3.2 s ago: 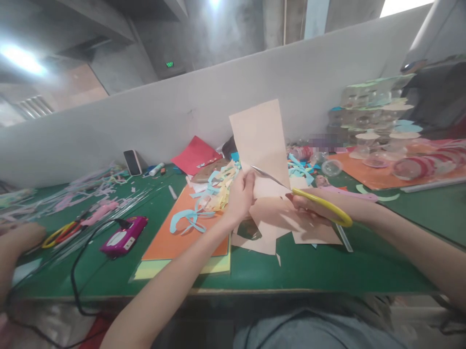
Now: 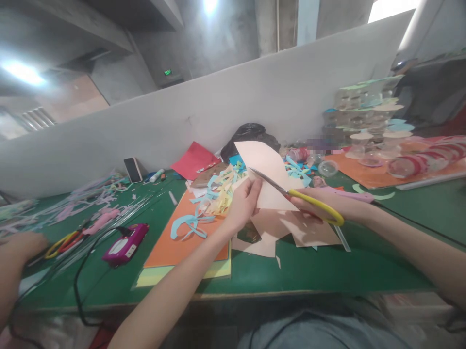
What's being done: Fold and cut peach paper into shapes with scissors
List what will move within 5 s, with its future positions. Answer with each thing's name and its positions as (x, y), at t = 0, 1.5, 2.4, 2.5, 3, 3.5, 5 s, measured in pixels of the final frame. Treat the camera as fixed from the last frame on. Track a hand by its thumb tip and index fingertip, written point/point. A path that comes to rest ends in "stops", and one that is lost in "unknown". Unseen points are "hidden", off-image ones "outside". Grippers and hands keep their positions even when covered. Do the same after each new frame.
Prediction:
scissors with yellow and red handles: (293, 195) (293, 189) (300, 211) stops
peach paper sheet: (264, 169) (265, 176) (262, 178) stops
small folded peach paper piece: hidden (267, 194) (277, 190) (277, 190) (278, 196) (279, 199) (286, 199)
left hand: (262, 180)/(260, 192) (264, 180)/(260, 192) (273, 188)/(270, 200) (275, 189)/(273, 203) (277, 196)/(279, 208) (275, 201)/(278, 210) (284, 199)/(283, 187)
right hand: (285, 208)/(302, 210) (284, 199)/(301, 212) (289, 197)/(288, 204) (286, 194)/(295, 204) (282, 194)/(290, 200) (279, 195)/(287, 197) (283, 187)/(287, 194)

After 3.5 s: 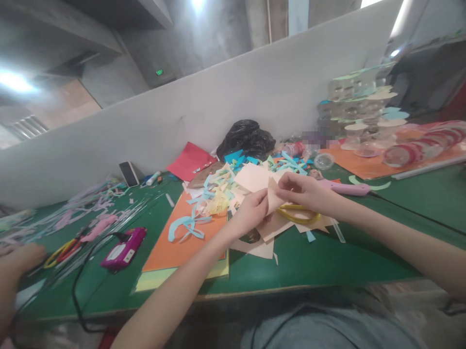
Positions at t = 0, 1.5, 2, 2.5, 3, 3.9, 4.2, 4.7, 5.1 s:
small folded peach paper piece: (275, 196) (281, 195) (282, 196) (283, 196) (284, 190) (277, 175) (275, 175) (272, 195) (269, 194)
left hand: (271, 198)/(274, 207) (279, 196)/(278, 184) (278, 196)/(280, 182) (280, 197)/(283, 180) (283, 197)/(272, 208) (278, 189)/(276, 186) (277, 188)/(275, 186) (271, 185)/(269, 189) (269, 184)/(265, 190)
right hand: (274, 192)/(282, 194) (277, 183)/(283, 190) (277, 183)/(283, 189) (276, 184)/(285, 192) (278, 179)/(290, 187) (275, 188)/(281, 192) (280, 179)/(293, 188) (274, 191)/(282, 197) (277, 197)/(272, 194)

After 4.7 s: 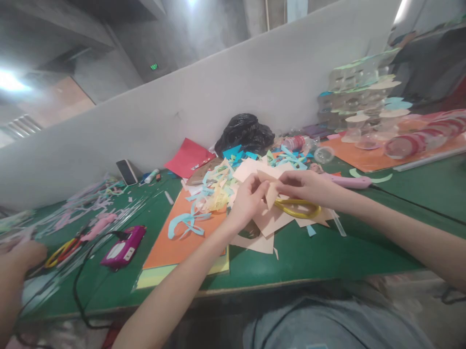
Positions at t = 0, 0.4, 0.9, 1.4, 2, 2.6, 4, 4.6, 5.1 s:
small folded peach paper piece: (272, 190) (268, 189) (269, 182) (270, 180) (271, 179) (271, 179) (274, 182) (278, 184) (275, 181)
left hand: (270, 180)/(268, 184) (268, 178)/(264, 185) (270, 182)/(273, 186) (268, 182)/(272, 186) (274, 184)/(276, 185) (271, 183)/(272, 186) (275, 186)/(273, 193) (282, 190)/(278, 201) (278, 187)/(272, 197)
right hand: (273, 186)/(281, 192) (277, 191)/(271, 189) (275, 182)/(278, 190) (275, 181)/(282, 189) (275, 181)/(281, 187) (273, 183)/(279, 186) (274, 184)/(280, 188) (278, 178)/(286, 182) (271, 186)/(290, 192)

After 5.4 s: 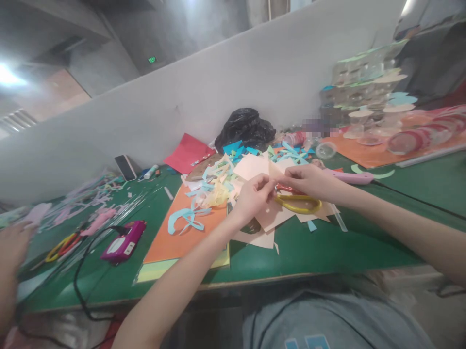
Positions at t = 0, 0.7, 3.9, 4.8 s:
scissors with yellow and red handles: (289, 199) (289, 199) hidden (283, 183)
small folded peach paper piece: (275, 174) (273, 180) (246, 158) (247, 158)
left hand: (278, 181)/(273, 191) (268, 182)/(270, 186) (247, 160)/(246, 170) (250, 163)/(247, 168)
right hand: (273, 180)/(298, 185) (284, 178)/(286, 183) unknown

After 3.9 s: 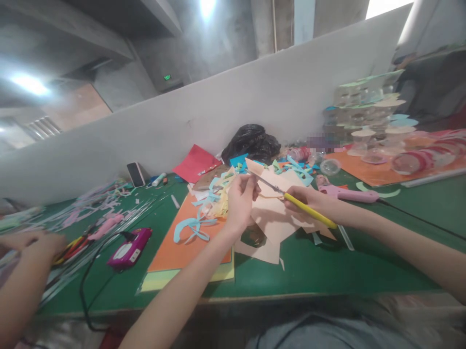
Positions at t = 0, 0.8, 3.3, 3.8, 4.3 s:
small folded peach paper piece: (254, 172) (254, 171) (257, 182) stops
left hand: (255, 173)/(254, 183) (258, 177)/(254, 181) (265, 180)/(264, 186) (266, 180)/(263, 188) (269, 183)/(269, 189)

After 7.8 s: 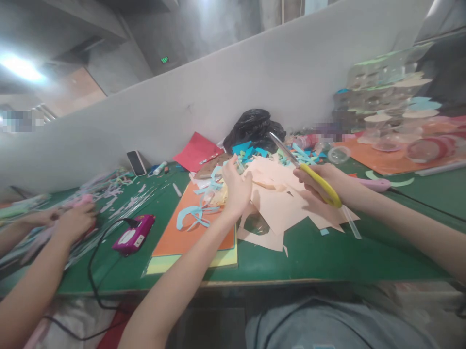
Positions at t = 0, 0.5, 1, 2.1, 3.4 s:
scissors with yellow and red handles: hidden (303, 170) (293, 181) (292, 184) (318, 153)
peach paper sheet: (265, 170) (265, 170) hidden hidden (268, 128)
small folded peach paper piece: (235, 161) (275, 180) (266, 169) (235, 160) hidden
left hand: (252, 170)/(243, 160) (276, 182)/(275, 187) (272, 171)/(270, 171) (246, 175)/(244, 160) (261, 140)/(262, 146)

